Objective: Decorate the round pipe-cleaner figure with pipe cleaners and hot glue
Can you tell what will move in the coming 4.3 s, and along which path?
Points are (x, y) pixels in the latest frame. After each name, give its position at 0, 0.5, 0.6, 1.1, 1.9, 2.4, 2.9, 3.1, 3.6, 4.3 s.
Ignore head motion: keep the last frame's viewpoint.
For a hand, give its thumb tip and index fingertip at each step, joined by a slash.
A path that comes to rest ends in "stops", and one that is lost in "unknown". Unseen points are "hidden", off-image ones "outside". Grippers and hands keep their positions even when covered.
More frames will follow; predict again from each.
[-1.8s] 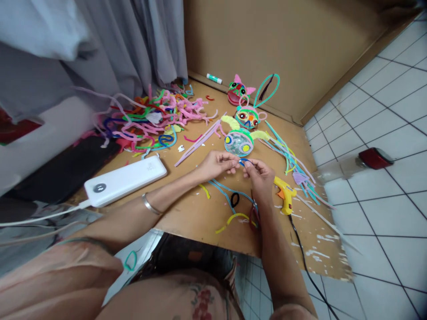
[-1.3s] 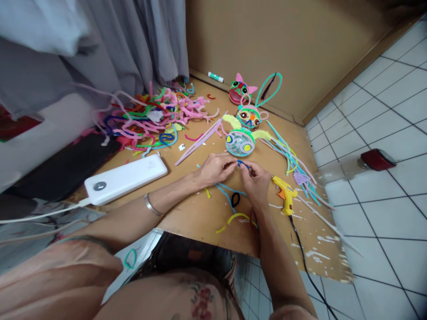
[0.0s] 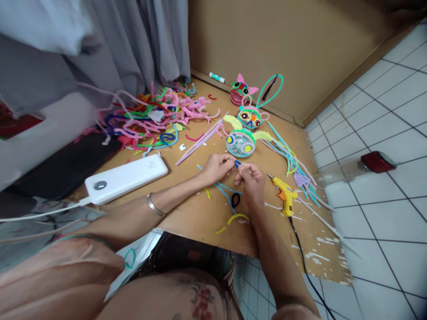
left hand: (233, 162)/(232, 170) (228, 152)/(226, 159) (229, 148)/(224, 158) (242, 159)/(235, 164) (239, 168)/(236, 172) (239, 160)/(231, 166) (241, 163)/(234, 167) (239, 170)/(232, 175) (245, 166)/(238, 168) (241, 168)/(240, 164)
right hand: (241, 166)/(238, 171) (243, 166)/(239, 169) (246, 165)/(242, 166) (246, 166)/(244, 158) (246, 165)/(243, 169) (255, 159)/(249, 160) (249, 163)/(248, 167) (248, 164)/(246, 169) (251, 161)/(250, 168) (248, 163)/(247, 169)

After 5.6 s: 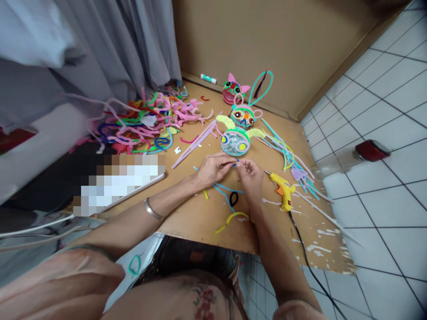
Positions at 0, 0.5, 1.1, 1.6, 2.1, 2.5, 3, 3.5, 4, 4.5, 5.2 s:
small dark blue pipe-cleaner loop: (235, 164) (235, 163) (233, 162) (236, 159) (246, 148) (244, 150) stops
left hand: (233, 165)/(239, 164) (238, 165)/(235, 160) (235, 166)/(236, 161) (236, 160)/(231, 160) (238, 144)/(240, 142) (241, 151)/(243, 145) (238, 151)/(243, 147) stops
right hand: (238, 162)/(237, 165) (238, 165)/(235, 161) (237, 165)/(235, 162) (239, 163)/(240, 158) (247, 154)/(250, 153) (245, 150)/(247, 149) (245, 150)/(246, 149) (246, 148)/(245, 149) (246, 148)/(245, 150) (248, 150)/(247, 149) (239, 152)/(250, 137)

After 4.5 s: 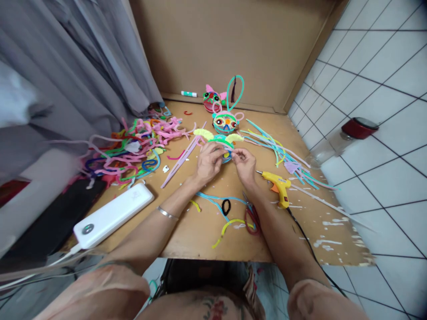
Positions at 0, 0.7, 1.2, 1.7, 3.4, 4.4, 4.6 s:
left hand: (222, 155)/(228, 156) (221, 155)/(227, 154) (221, 154)/(223, 151) (220, 155)/(224, 154) (198, 138)/(201, 141) (226, 155)/(203, 133) (226, 155)/(203, 133)
right hand: (232, 154)/(232, 153) (224, 158)/(233, 141) (228, 155)/(232, 152) (229, 155)/(231, 154) (231, 158)/(237, 151) (229, 154)/(234, 151) (227, 154)/(234, 152)

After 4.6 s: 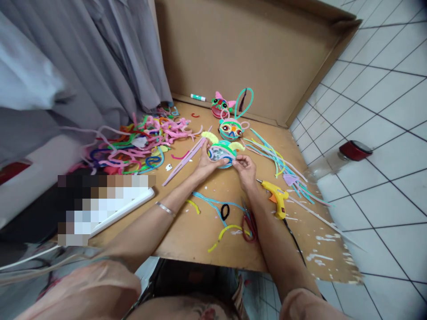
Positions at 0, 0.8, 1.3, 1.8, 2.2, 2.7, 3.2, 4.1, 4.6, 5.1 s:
right hand: (231, 161)/(237, 159) (231, 160)/(239, 157) (233, 159)/(239, 154) (233, 162)/(233, 164) (233, 162)/(232, 163) (232, 161)/(230, 162) (233, 162)/(231, 159) (233, 162)/(228, 160) (234, 163)/(232, 162) (233, 162)/(232, 162)

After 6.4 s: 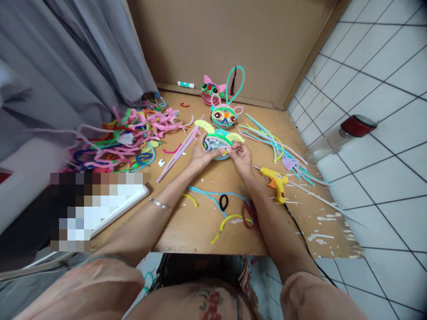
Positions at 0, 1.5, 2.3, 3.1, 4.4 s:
left hand: (224, 150)/(209, 132) (222, 151)/(210, 134) (223, 151)/(209, 132) (223, 149)/(207, 133) (199, 131)/(212, 138)
right hand: (226, 148)/(233, 148) (229, 149)/(231, 151) (226, 153)/(228, 150) (225, 151)/(227, 148) (245, 145)/(239, 146)

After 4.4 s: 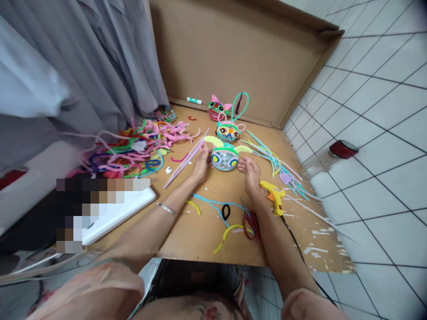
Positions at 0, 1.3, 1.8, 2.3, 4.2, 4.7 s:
right hand: (248, 159)/(241, 159) (237, 162)/(238, 161) (240, 162)/(242, 161) (253, 156)/(248, 162) (199, 211)/(199, 210) (202, 199)/(201, 202)

